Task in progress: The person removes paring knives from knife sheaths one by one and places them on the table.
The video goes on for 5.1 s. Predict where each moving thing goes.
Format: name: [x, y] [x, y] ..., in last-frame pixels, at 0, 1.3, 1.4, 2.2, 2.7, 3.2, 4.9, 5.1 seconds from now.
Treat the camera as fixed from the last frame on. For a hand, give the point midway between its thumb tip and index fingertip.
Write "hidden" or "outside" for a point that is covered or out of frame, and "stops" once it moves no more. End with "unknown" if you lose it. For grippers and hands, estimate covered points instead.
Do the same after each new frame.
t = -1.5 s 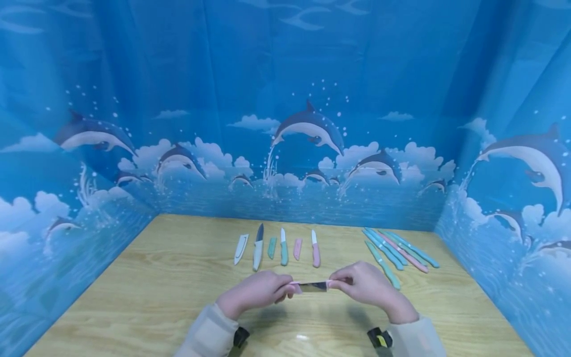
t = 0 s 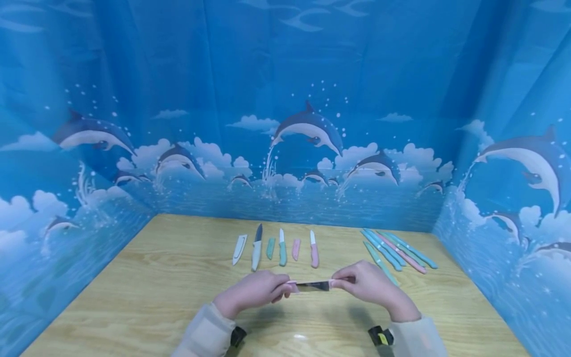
pink knife with dark blade: [329, 286] [333, 285] [333, 285] [336, 285] [348, 272] [331, 258] [224, 248] [223, 248]
large pink sheath: [285, 288] [285, 287] [285, 287] [284, 286] [266, 274] [238, 276] [205, 252] [206, 254]
left hand: [289, 295] [288, 295] [288, 295] [287, 293] [269, 280] [242, 282] [198, 251] [200, 254]
right hand: [329, 285] [332, 285] [333, 285] [335, 284] [347, 272] [332, 261] [221, 254] [222, 255]

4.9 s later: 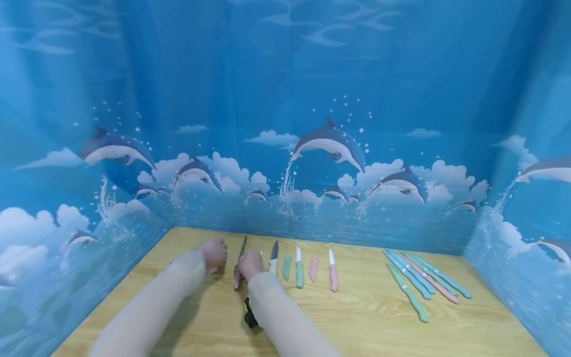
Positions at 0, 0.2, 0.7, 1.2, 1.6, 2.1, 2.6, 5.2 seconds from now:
large pink sheath: [219, 268] [221, 269] [218, 270] [218, 270] [220, 266] [223, 261] [225, 256] hidden
left hand: [213, 267] [215, 269] [221, 267] [222, 262] [221, 269] [222, 266] [223, 265] [218, 250]
right hand: [236, 270] [237, 272] [238, 270] [238, 270] [240, 263] [295, 241] [368, 261] [416, 282]

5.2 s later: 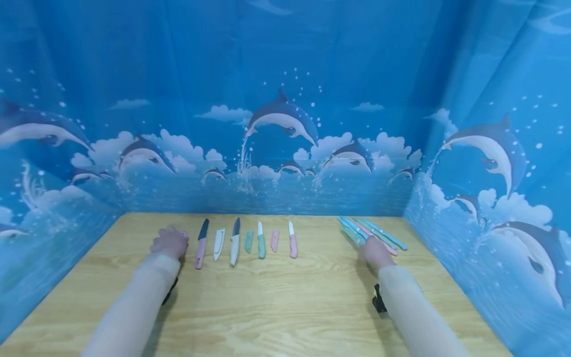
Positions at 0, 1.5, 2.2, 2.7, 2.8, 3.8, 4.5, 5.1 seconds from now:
green knife with white blade: [362, 252] [299, 254] [300, 262] [302, 265] stops
green sheath: [352, 238] [280, 254] [287, 262] [289, 266] stops
left hand: [177, 234] [279, 241] [294, 266] [297, 271] stops
right hand: [364, 245] [300, 256] [295, 264] [299, 267] [299, 268] [300, 269] stops

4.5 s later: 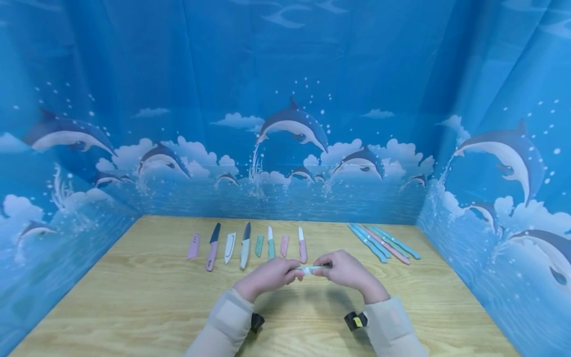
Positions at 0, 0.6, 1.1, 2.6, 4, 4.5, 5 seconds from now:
green knife with white blade: [313, 269] [315, 270] [316, 270] [321, 269] [324, 267] [344, 248] [342, 240]
green sheath: [296, 269] [295, 269] [295, 269] [293, 269] [292, 268] [287, 258] [316, 246]
left hand: [304, 275] [302, 277] [301, 277] [299, 277] [297, 277] [292, 262] [316, 242]
right hand: [311, 273] [312, 273] [314, 273] [318, 272] [323, 270] [343, 252] [342, 242]

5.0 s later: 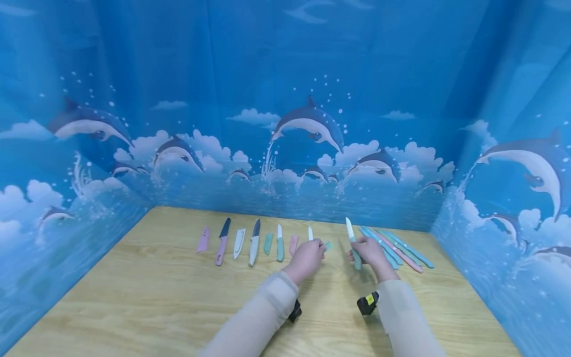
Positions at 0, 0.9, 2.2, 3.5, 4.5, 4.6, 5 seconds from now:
green knife with white blade: [353, 243] [347, 252] stops
green sheath: [326, 247] [330, 255] stops
blue knife with white blade: [383, 252] [383, 252] hidden hidden [324, 278] [321, 285] [310, 296]
blue sheath: [368, 236] [368, 236] [368, 236] hidden [310, 277] [308, 284] [298, 295]
left hand: [326, 243] [329, 244] [325, 245] [332, 234] [316, 281] [311, 293] [299, 306]
right hand: [353, 245] [345, 256] [375, 247] unknown

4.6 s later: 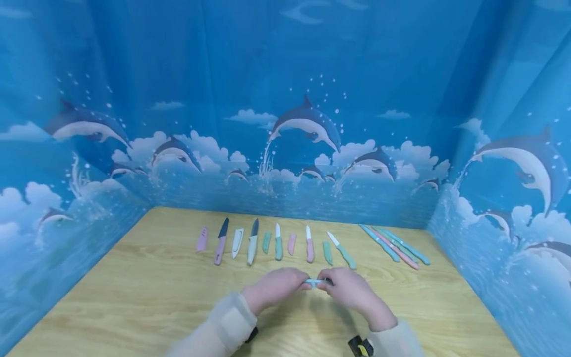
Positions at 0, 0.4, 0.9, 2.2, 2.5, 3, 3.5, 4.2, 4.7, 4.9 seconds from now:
blue knife with white blade: [319, 283] [308, 292] [302, 296] [307, 294] [308, 293] [310, 292] stops
blue sheath: [306, 282] [296, 292] [290, 295] [290, 293] stops
left hand: [309, 290] [297, 304] [294, 305] [293, 304] stops
right hand: [315, 286] [305, 298] [298, 300] [304, 298] [306, 297] [308, 296] stops

